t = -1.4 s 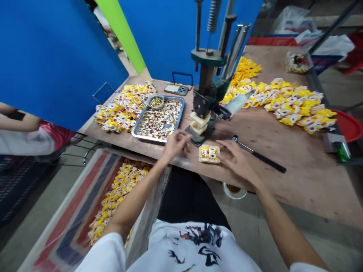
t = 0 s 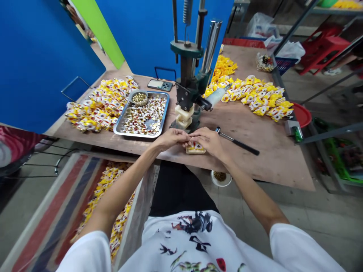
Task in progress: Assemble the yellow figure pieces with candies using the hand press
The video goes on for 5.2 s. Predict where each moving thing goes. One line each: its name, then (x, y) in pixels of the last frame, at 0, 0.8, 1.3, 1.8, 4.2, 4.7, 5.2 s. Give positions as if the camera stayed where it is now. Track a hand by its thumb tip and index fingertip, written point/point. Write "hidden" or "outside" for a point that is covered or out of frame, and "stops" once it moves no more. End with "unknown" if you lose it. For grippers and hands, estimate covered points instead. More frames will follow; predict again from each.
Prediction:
left hand: (194, 139)/(190, 141) (193, 138)/(183, 139) (191, 138)/(186, 139) (191, 138)/(184, 139) (109, 120)/(90, 118) (100, 112)/(90, 112) (119, 116)/(104, 112)
right hand: (191, 138)/(189, 137) (192, 136)/(192, 139) (192, 135)/(191, 137) (222, 141)/(222, 141) unknown

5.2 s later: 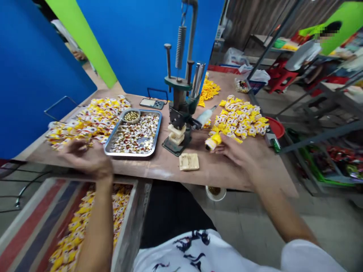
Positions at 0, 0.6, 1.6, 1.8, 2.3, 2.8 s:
yellow and white figure piece: (213, 141) (172, 139) (171, 137) (171, 136) (191, 162) (189, 161)
hand press lever with pale wrapped handle: (205, 116) (205, 116) (189, 133) (207, 108) (204, 116) (204, 116)
left hand: (113, 137)/(97, 133) (175, 147)/(166, 140) (173, 140)/(174, 141) (176, 139)/(169, 135) (186, 157)/(180, 162) (159, 142)/(156, 146)
right hand: (219, 132)/(215, 138) (200, 136)/(197, 137) (154, 166)/(165, 155) (238, 68)/(208, 81) (190, 163)/(188, 157) (201, 152)/(199, 148)

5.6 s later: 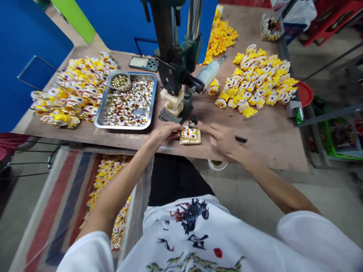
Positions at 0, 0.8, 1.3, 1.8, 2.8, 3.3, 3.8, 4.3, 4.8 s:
yellow and white figure piece: (190, 134) (134, 120) (26, 82) hidden hidden hidden hidden hidden hidden
yellow and white figure piece: (214, 88) (210, 97) (208, 104) (205, 124) (166, 108) (165, 109) (165, 109) (189, 135) (189, 134)
hand press lever with pale wrapped handle: (208, 74) (208, 74) (208, 74) (208, 74) (208, 74) (206, 55) (201, 50) (207, 71) (207, 71)
left hand: (184, 127)/(179, 127) (139, 128)/(128, 118) (45, 83)/(22, 79) (6, 63)/(6, 71) (171, 115)/(160, 109) (172, 113)/(166, 109) (173, 112)/(165, 107) (179, 132)/(175, 137) (170, 118)/(165, 122)

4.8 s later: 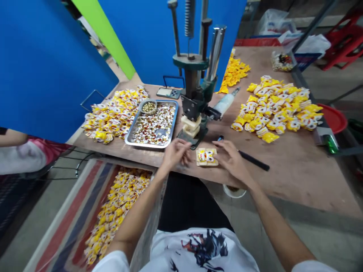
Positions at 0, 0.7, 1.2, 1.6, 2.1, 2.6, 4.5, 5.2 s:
yellow and white figure piece: hidden hidden hidden hidden hidden hidden (217, 142) (189, 141)
left hand: (189, 140)/(184, 143) (159, 131)/(160, 132) (201, 160)/(196, 158) (203, 149)/(198, 152) (201, 148)/(200, 149) (201, 149)/(200, 150) (153, 129)/(149, 122) (191, 151)/(184, 141)
right hand: (215, 153)/(213, 143) (214, 149)/(211, 147) (199, 152)/(196, 151) (201, 148)/(202, 148) (201, 146)/(201, 148) (234, 149)/(232, 146) (219, 152)/(217, 135) (194, 138)/(198, 141)

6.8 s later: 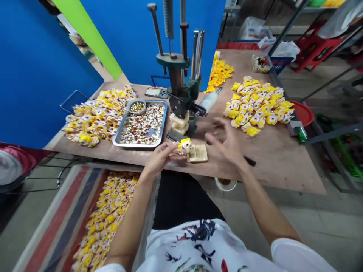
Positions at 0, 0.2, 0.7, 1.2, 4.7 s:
yellow and white figure piece: (183, 147) (195, 151) (195, 152) (195, 152) hidden
left hand: (180, 143)/(176, 147) (189, 143)/(188, 159) (158, 129)/(157, 131) (151, 129)/(154, 129) (132, 115)/(124, 110)
right hand: (206, 133)/(212, 119) (193, 156)/(193, 148) (206, 146)/(205, 138) (206, 144)/(205, 141) (204, 136)/(204, 131)

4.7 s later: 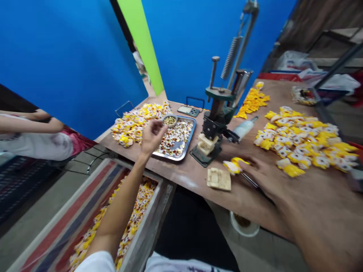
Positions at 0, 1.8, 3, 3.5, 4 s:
yellow and white figure piece: (234, 165) (203, 147) (220, 175) (222, 176) (224, 176)
left hand: (169, 129)/(163, 123) (206, 152)/(202, 146) (218, 182)/(214, 169) (218, 180)/(216, 172) (218, 180)/(217, 174)

